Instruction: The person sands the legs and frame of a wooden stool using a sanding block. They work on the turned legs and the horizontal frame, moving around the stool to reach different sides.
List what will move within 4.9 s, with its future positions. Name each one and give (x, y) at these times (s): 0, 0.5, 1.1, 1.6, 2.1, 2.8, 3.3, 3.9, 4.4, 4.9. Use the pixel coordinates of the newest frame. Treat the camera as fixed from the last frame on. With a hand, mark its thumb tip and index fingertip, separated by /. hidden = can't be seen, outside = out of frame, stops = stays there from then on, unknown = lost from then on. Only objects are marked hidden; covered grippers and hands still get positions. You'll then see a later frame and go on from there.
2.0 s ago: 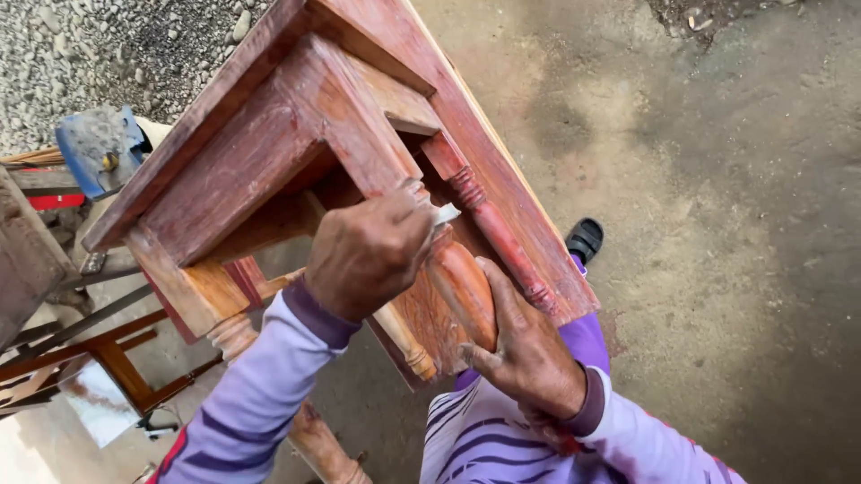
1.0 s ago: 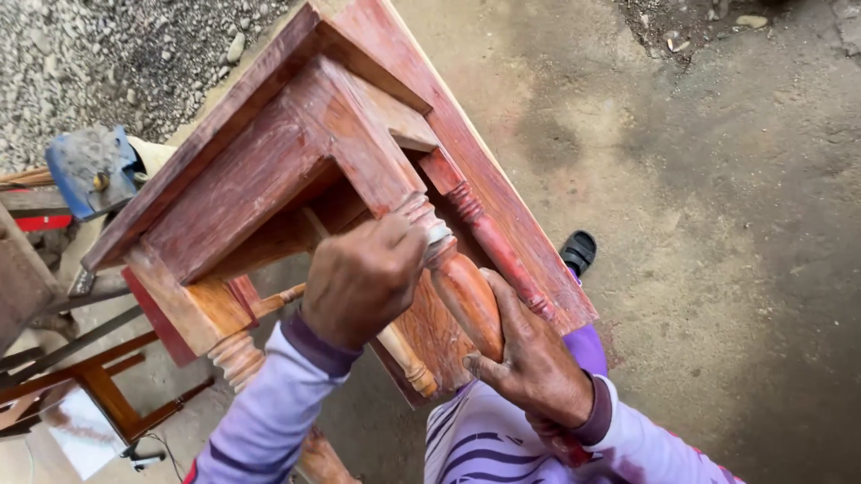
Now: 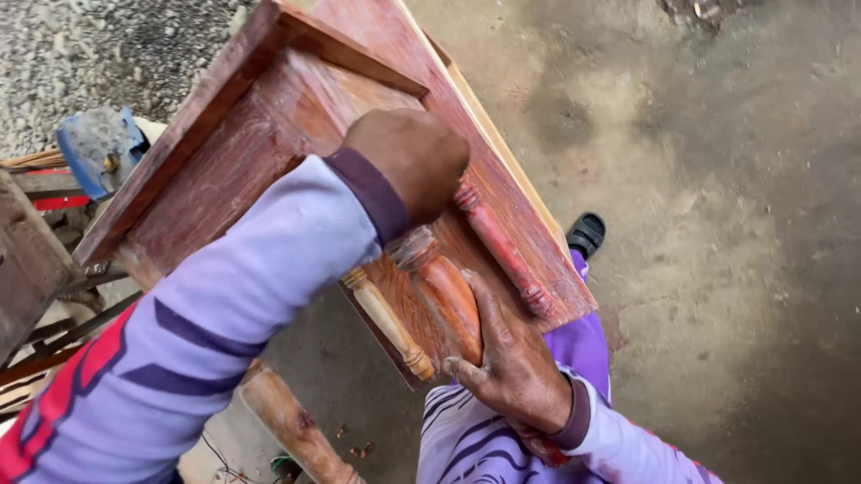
folded gray sandpaper: hidden hidden hidden hidden (414, 245) (381, 265) hidden hidden hidden (366, 292)
left hand: (446, 172)/(439, 173) (453, 160)/(449, 160) (462, 163)/(459, 163) (357, 224)/(340, 253) (402, 263)/(392, 255) (370, 275)/(363, 276) (474, 189)/(467, 196) (472, 199)/(468, 194) (467, 214)/(469, 207) (358, 291)/(351, 268)

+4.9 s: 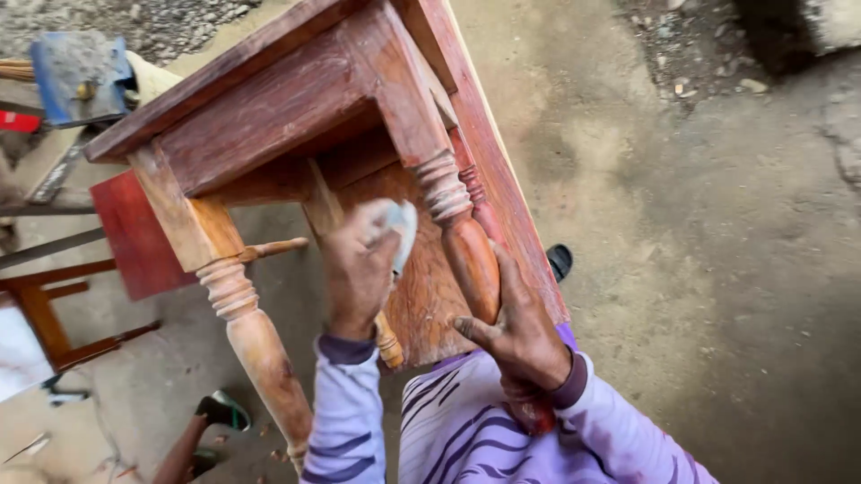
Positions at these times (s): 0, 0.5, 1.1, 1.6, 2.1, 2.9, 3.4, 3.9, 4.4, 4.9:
folded gray sandpaper: (402, 231) (434, 214) (404, 241) (435, 225) (451, 211) (432, 223) (447, 217) (456, 216) (473, 206) (475, 198)
left hand: (396, 228)/(392, 206) (438, 192)/(430, 209) (400, 222)/(403, 237) (421, 244)/(449, 221) (444, 234)/(460, 219) (425, 243)/(452, 223) (431, 240)/(461, 219) (437, 243)/(451, 223) (449, 226)/(465, 215) (470, 236)/(465, 225)
right hand: (457, 321)/(490, 240) (445, 325)/(476, 250) (442, 327)/(475, 251) (449, 323)/(479, 243) (447, 328)/(468, 245) (447, 329)/(469, 249) (451, 325)/(479, 242) (458, 238)/(469, 196) (464, 277)/(469, 236) (466, 280)/(470, 237)

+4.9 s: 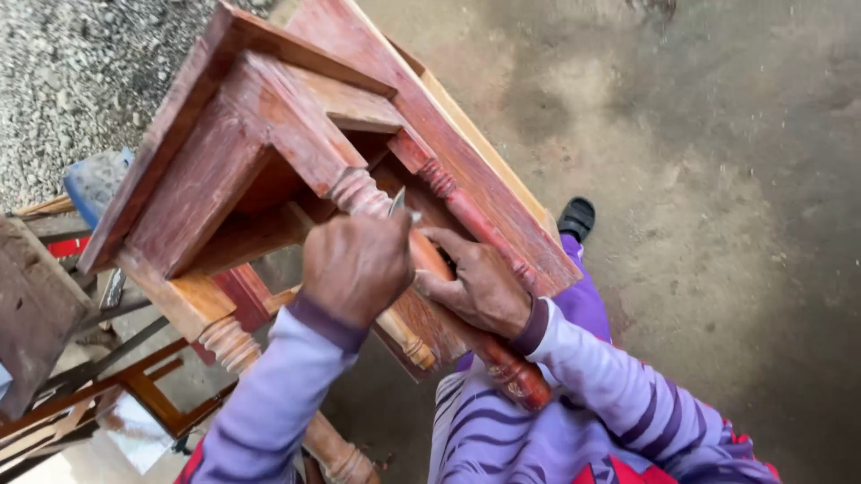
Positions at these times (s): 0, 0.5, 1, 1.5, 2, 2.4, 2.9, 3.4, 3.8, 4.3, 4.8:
folded gray sandpaper: (400, 203) (404, 206) (417, 198) (412, 202) (406, 208) (382, 237) (382, 233) (409, 206) (391, 220) (395, 225) (385, 233)
left hand: (405, 240)/(400, 231) (410, 237)/(402, 249) (424, 221)/(410, 244) (430, 214)/(417, 220) (397, 228)/(393, 238) (379, 265)/(387, 243) (383, 257)/(396, 231) (403, 221)/(412, 218) (388, 230)/(401, 217) (399, 232)/(413, 220) (437, 237)/(407, 226)
right hand: (420, 283)/(421, 238) (430, 317)/(435, 233) (430, 315)/(429, 228) (429, 324)/(428, 227) (426, 325)/(427, 249) (430, 320)/(441, 245) (429, 324)/(436, 253) (431, 326)/(441, 249) (428, 325)/(439, 247) (433, 326)/(445, 249) (428, 328)/(425, 250)

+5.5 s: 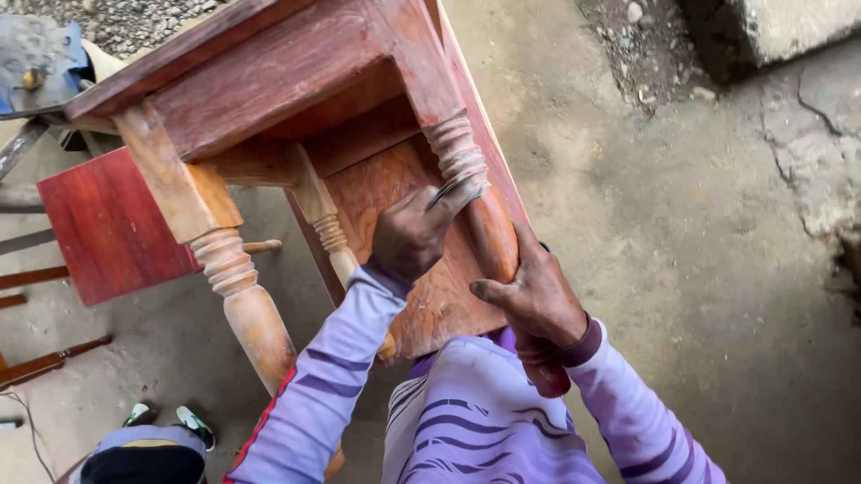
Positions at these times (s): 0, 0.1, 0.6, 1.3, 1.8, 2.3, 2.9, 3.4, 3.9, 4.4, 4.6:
folded gray sandpaper: (452, 188) (446, 195) (445, 192) (486, 154) (496, 160) (507, 159) (498, 162) (499, 147) (460, 170) (427, 189) (395, 153)
left hand: (446, 213)/(477, 186) (441, 210)/(468, 185) (441, 210)/(471, 183) (480, 178)/(492, 169) (475, 186)/(500, 167) (493, 186)/(489, 181) (483, 193)/(494, 166) (492, 173)/(482, 180) (500, 180)/(488, 183) (415, 217)/(430, 204) (395, 182)/(405, 158)

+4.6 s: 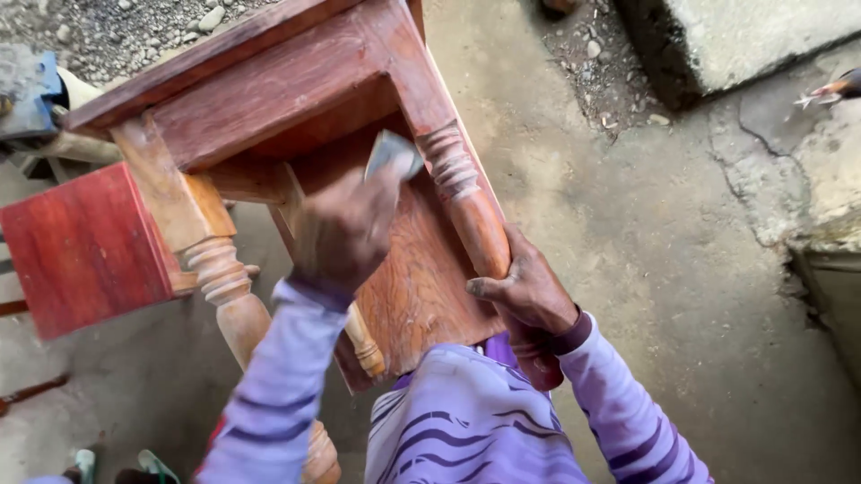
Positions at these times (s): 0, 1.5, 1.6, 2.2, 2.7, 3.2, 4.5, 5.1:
folded gray sandpaper: (391, 156) (432, 201) (435, 199) (436, 198) (435, 200) (433, 187) (438, 185) (419, 204)
left hand: (392, 183)/(400, 161) (440, 209)/(447, 191) (438, 214)/(445, 195) (440, 206)/(445, 195) (441, 211)/(440, 199) (433, 208)/(429, 192) (439, 211)/(441, 195) (424, 220)/(427, 203)

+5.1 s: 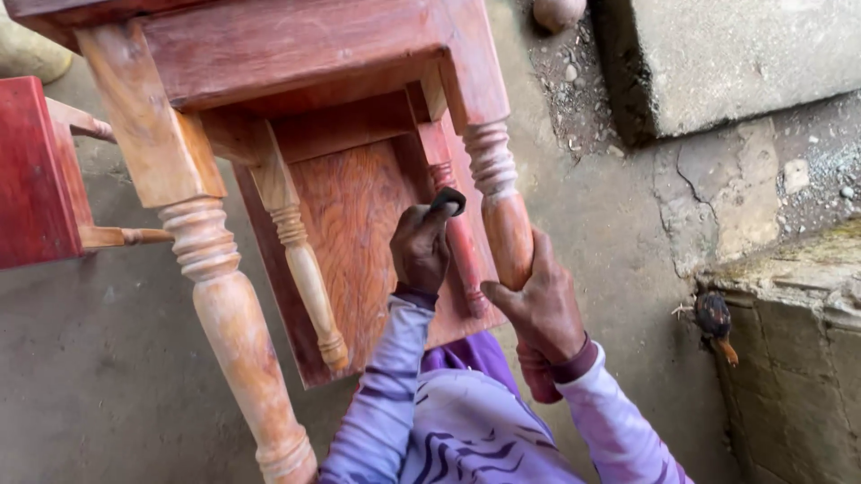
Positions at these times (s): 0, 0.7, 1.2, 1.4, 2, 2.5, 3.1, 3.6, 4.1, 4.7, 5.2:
folded gray sandpaper: (448, 202) (457, 215) (458, 207) (453, 217) (449, 218) (466, 205) (482, 190) (482, 189) (495, 199) (506, 207) (513, 207)
left hand: (449, 219)/(459, 202) (459, 202)/(464, 211) (461, 197)/(462, 203) (459, 200)/(460, 204) (461, 197)/(460, 208) (463, 192)/(462, 203) (486, 193)/(486, 200) (477, 187)/(476, 194) (461, 192)/(463, 197) (469, 191)/(476, 200) (474, 188)/(484, 203)
right hand: (486, 287)/(525, 224) (482, 275)/(517, 223) (483, 279)/(523, 217) (482, 280)/(521, 218) (485, 281)/(517, 218) (489, 280)/(524, 217) (489, 268)/(522, 210) (490, 282)/(527, 220) (493, 282)/(528, 223) (491, 288)/(532, 224) (496, 282)/(536, 217)

